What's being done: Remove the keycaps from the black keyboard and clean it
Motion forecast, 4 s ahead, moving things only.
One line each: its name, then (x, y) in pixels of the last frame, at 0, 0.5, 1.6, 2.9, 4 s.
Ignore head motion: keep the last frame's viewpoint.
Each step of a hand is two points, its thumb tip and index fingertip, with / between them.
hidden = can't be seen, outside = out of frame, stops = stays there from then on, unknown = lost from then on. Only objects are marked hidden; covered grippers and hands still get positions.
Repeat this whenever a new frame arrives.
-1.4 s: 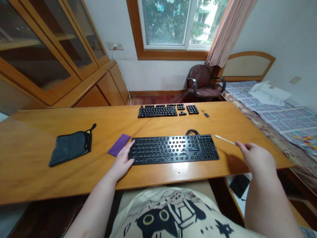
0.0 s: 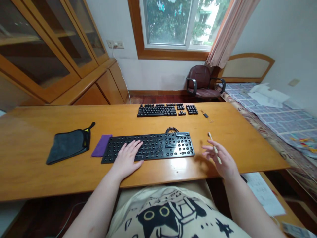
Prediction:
cream toothbrush: (214, 148) (200, 152) (203, 163) (207, 157) (193, 156)
right hand: (215, 152)/(208, 144) (199, 150)/(191, 148) (199, 158)/(194, 161) (203, 152)/(202, 157) (193, 156)/(190, 153)

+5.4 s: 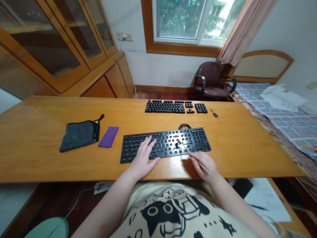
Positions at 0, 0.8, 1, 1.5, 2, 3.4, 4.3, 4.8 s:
black keyboard without keycaps: (166, 144) (171, 144) (175, 146) (175, 146) stops
cream toothbrush: (193, 157) (188, 163) (186, 170) (192, 165) (200, 160) (155, 149) (166, 145) (168, 156)
left hand: (157, 157)/(155, 140) (139, 158)/(133, 143) (142, 159)/(137, 144) (142, 159)/(136, 144) (141, 157)/(132, 143) (141, 158)/(129, 144) (136, 155)/(132, 147) (135, 154)/(129, 144)
right hand: (193, 161)/(189, 155) (188, 165)/(182, 163) (189, 170)/(183, 168) (194, 168)/(188, 167) (203, 159)/(201, 161) (159, 147)/(161, 150) (175, 146)/(171, 144) (176, 157)/(169, 155)

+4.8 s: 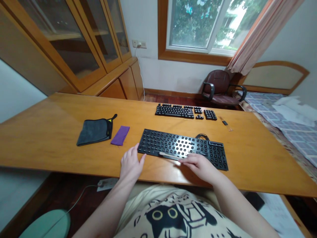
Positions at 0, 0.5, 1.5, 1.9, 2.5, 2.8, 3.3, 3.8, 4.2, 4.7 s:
cream toothbrush: (177, 159) (177, 164) (171, 156) (162, 167) (162, 162) (161, 165) (160, 156) (209, 141) (182, 151) (199, 141)
left hand: (143, 154)/(139, 144) (143, 154)/(140, 145) (144, 151)/(137, 137) (137, 148)/(133, 139) (138, 140)/(144, 139) (140, 143)/(142, 138) stops
right hand: (185, 160)/(178, 159) (184, 162)/(180, 161) (177, 159)/(171, 156) (171, 163)/(164, 162) (172, 166)/(165, 164) (169, 171)/(164, 166) (169, 164)/(163, 159) (215, 150)/(210, 145) (192, 154)/(186, 150) (205, 143)/(202, 141)

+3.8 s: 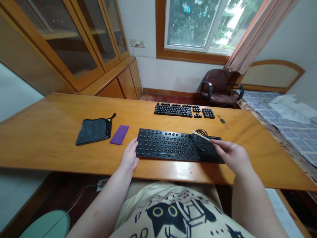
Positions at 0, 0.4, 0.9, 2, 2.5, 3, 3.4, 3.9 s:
cream toothbrush: (208, 139) (181, 149) (197, 139) (207, 146) (193, 147) (165, 141) (153, 137) (175, 144)
left hand: (138, 142)/(139, 137) (138, 142)/(139, 137) (138, 142)/(139, 137) (138, 142)/(140, 137) (137, 140)/(140, 137) (137, 140)/(141, 137) (133, 139)/(142, 137) (132, 139)/(141, 137)
right hand: (213, 147)/(209, 143) (190, 152)/(185, 147) (204, 141)/(201, 139) (216, 149)/(213, 148) (201, 152)/(196, 149) (172, 142)/(168, 142) (162, 137)/(159, 137) (182, 143)/(180, 145)

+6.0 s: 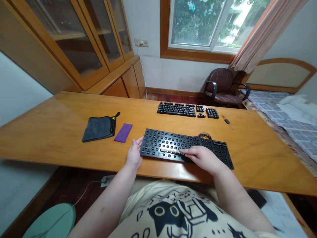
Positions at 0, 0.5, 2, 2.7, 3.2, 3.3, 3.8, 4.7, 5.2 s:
cream toothbrush: (177, 153) (159, 156) (165, 160) (209, 162) (242, 170) (256, 168) (238, 161) (259, 153) (247, 145)
left hand: (133, 138)/(145, 137) (130, 139)/(146, 138) (137, 139)/(145, 138) (146, 142)/(146, 138) stops
right hand: (187, 155)/(179, 151) (169, 159)/(161, 155) (175, 168)/(167, 165) (211, 169)/(205, 166) (249, 180)/(243, 176) (261, 178)/(259, 175) (238, 172)/(231, 167) (250, 160)/(250, 160) (239, 151)/(239, 153)

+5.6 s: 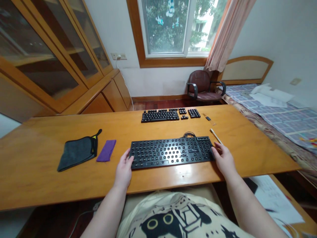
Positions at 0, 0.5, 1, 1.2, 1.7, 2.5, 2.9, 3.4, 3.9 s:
black keyboard without keycaps: (173, 152) (171, 137) stops
cream toothbrush: (218, 139) (218, 139) (218, 139) (218, 139) (218, 139) (218, 139) (218, 139) (215, 142) (208, 130)
folded purple cloth: (106, 151) (106, 151) (106, 151) (106, 151) (101, 156) (115, 143) (117, 142) (113, 150) (113, 150)
left hand: (133, 155)/(131, 149) (134, 138)/(135, 135) (137, 139)/(136, 135) (133, 140)/(135, 137) (120, 142)/(116, 138) (116, 145)/(115, 144) (116, 144)/(116, 144) (148, 147)/(150, 140) (163, 157)/(163, 145)
right hand: (213, 147)/(214, 142) (204, 127)/(203, 128) (201, 130)/(203, 128) (202, 130)/(204, 128) (205, 131)/(205, 128) (204, 131)/(204, 128) (205, 131)/(205, 128) (219, 142)/(221, 144) (212, 134)/(212, 132)

